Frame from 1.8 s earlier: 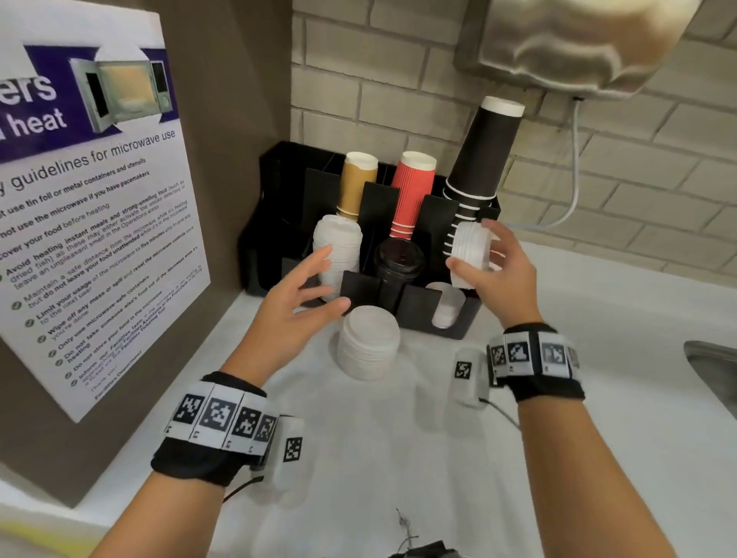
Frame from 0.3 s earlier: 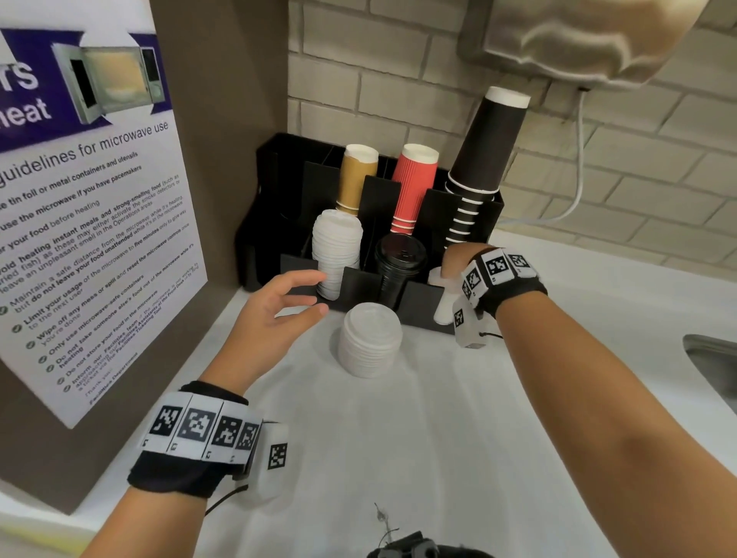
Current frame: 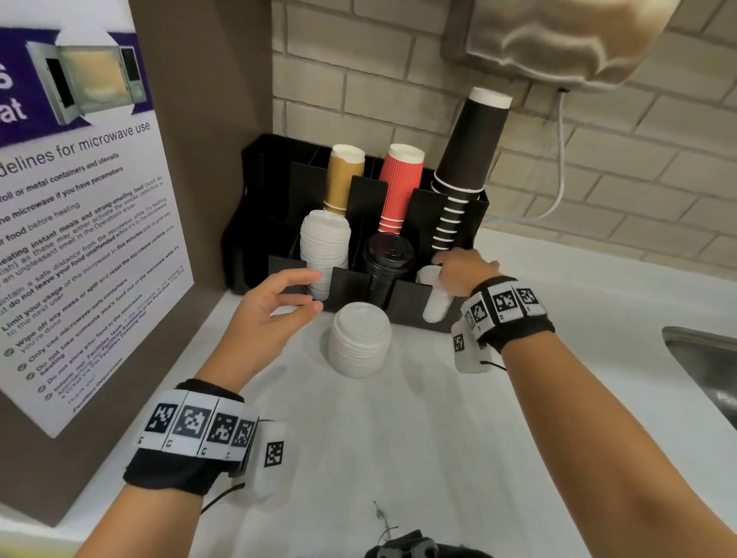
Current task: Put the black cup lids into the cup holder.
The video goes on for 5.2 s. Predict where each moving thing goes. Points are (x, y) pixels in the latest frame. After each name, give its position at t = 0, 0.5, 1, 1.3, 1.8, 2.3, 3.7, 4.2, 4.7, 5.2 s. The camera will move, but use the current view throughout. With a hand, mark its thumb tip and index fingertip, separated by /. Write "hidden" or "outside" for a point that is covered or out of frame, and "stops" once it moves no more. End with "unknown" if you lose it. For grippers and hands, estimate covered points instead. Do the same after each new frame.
small stack of white cup lids: (362, 326) (352, 327) (351, 285) (357, 305) (370, 311) (448, 251) (440, 276) stops
small stack of white cup lids: hidden hidden hidden hidden hidden (361, 333) (354, 332) (355, 312) (363, 309) (374, 299)
left hand: (318, 304)/(321, 272) (321, 310)/(324, 284) (360, 336)/(332, 258) (373, 343)/(351, 260) (385, 355)/(361, 261) (313, 302)/(311, 268) (312, 304)/(314, 280) (313, 312)/(310, 281) (381, 353)/(357, 262) (377, 352)/(354, 257)
right hand: (445, 270)/(436, 263) (345, 357)/(343, 301) (343, 309)/(347, 256) (362, 313)/(356, 269) (364, 329)/(366, 275) (435, 265)/(443, 228) (347, 351)/(343, 304) (348, 340)/(349, 285) (363, 322)/(362, 273) (365, 323)/(370, 268)

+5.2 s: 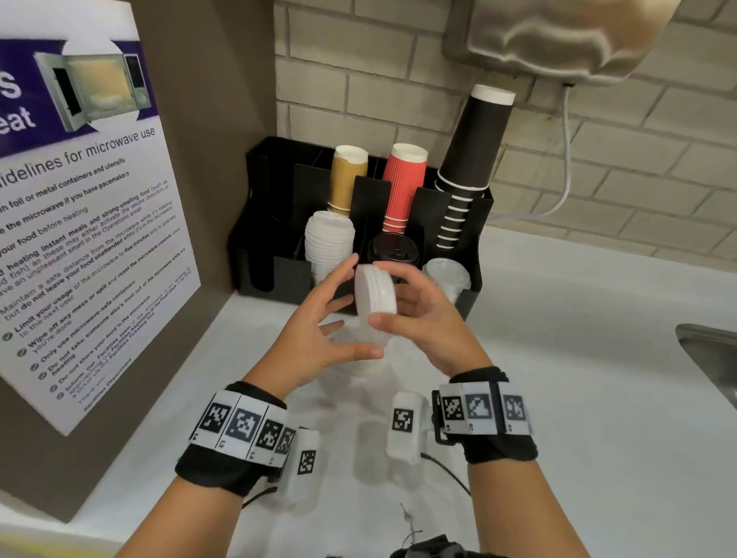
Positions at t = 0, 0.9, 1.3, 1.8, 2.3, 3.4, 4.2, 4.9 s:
small stack of white cup lids: (375, 298) (439, 263) (440, 272) (448, 271) (448, 271) hidden hidden hidden
small stack of white cup lids: hidden (362, 339) (362, 339) (362, 339) (348, 343) (429, 249) (441, 259) (440, 265)
left hand: (380, 351)/(357, 256) (314, 305)/(314, 280) (302, 303)/(304, 280) (315, 306)/(317, 283) (317, 311)/(321, 290) (347, 312)/(330, 255) (317, 310)/(309, 276) (312, 305)/(307, 273)
right hand: (368, 322)/(373, 268) (437, 277)/(428, 244) (431, 258)/(431, 251) (388, 293)/(386, 281) (347, 370)/(344, 320) (415, 261)/(427, 215) (435, 278)/(437, 238) (464, 275)/(456, 266)

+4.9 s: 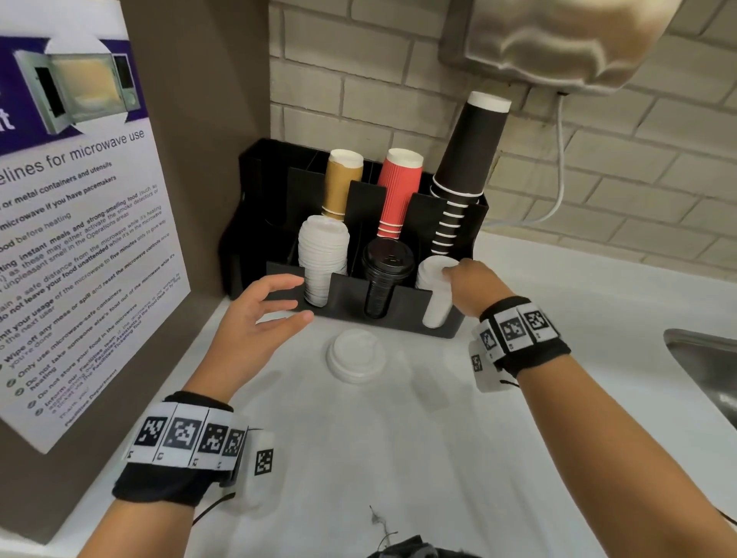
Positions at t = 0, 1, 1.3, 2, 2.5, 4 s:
small stack of white cup lids: (356, 356) (340, 359) (345, 327) (395, 330) (442, 271) (439, 267)
left hand: (307, 314)/(303, 281) (315, 315)/(316, 291) (332, 336)/(317, 281) (399, 382)/(389, 276) (362, 335)/(349, 267) (312, 320)/(316, 296)
right hand: (460, 282)/(452, 273) (342, 392)/(332, 334) (334, 347)/(331, 300) (382, 352)/(385, 284) (425, 281)/(439, 231) (434, 281)/(441, 236)

